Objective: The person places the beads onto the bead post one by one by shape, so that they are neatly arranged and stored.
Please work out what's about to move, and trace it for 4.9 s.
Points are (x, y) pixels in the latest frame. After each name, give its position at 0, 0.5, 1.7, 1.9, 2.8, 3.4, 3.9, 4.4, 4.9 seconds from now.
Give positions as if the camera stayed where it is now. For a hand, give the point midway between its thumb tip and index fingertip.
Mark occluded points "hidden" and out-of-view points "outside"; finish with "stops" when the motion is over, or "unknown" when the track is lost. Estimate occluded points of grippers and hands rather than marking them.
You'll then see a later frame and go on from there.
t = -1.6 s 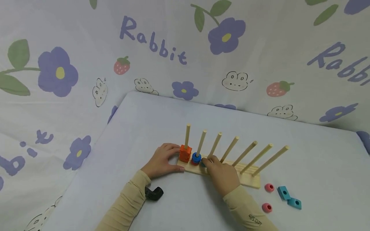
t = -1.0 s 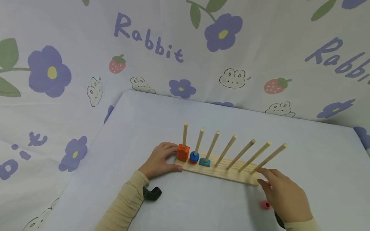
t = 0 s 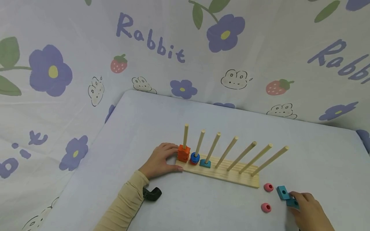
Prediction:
teal arched block bead: (293, 202) (310, 188) (219, 133) (217, 133) (210, 150) (203, 161) stops
right hand: (283, 196) (303, 184) (220, 136) (219, 136) (213, 147) (209, 157) (218, 166) (282, 184) (279, 188)

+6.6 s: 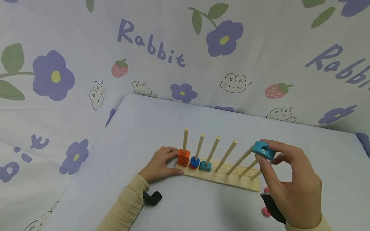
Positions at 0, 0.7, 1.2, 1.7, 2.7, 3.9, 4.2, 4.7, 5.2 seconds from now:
teal arched block bead: (264, 150) (219, 137) (216, 138) (216, 140) (205, 163) stops
pink round bead: (267, 191) (267, 191) (267, 191) (267, 191) (267, 191) (267, 191) (267, 191) (269, 190) (283, 168)
right hand: (261, 146) (217, 137) (214, 136) (219, 137) (210, 156) (255, 177) (265, 184) (266, 186) (276, 164)

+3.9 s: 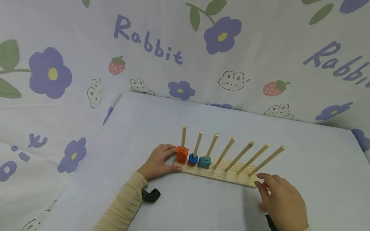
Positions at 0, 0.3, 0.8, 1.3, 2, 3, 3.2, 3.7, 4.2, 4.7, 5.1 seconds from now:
pink round bead: (265, 188) (265, 188) (266, 187) (280, 165) (241, 137) (220, 159) (218, 162) (216, 165) stops
right hand: (252, 174) (262, 181) (263, 183) (274, 161) (239, 137) (221, 155) (219, 158) (217, 162) (217, 163) (233, 172) (262, 190)

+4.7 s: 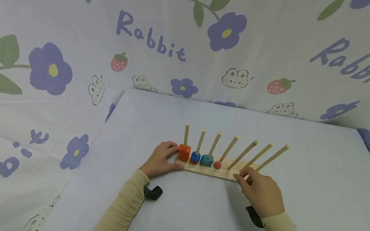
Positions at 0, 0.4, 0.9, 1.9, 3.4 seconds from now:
pink round bead: (267, 207) (267, 207) (264, 205) (245, 153) (222, 160)
right hand: (236, 171) (265, 189) (255, 193) (243, 149) (221, 156)

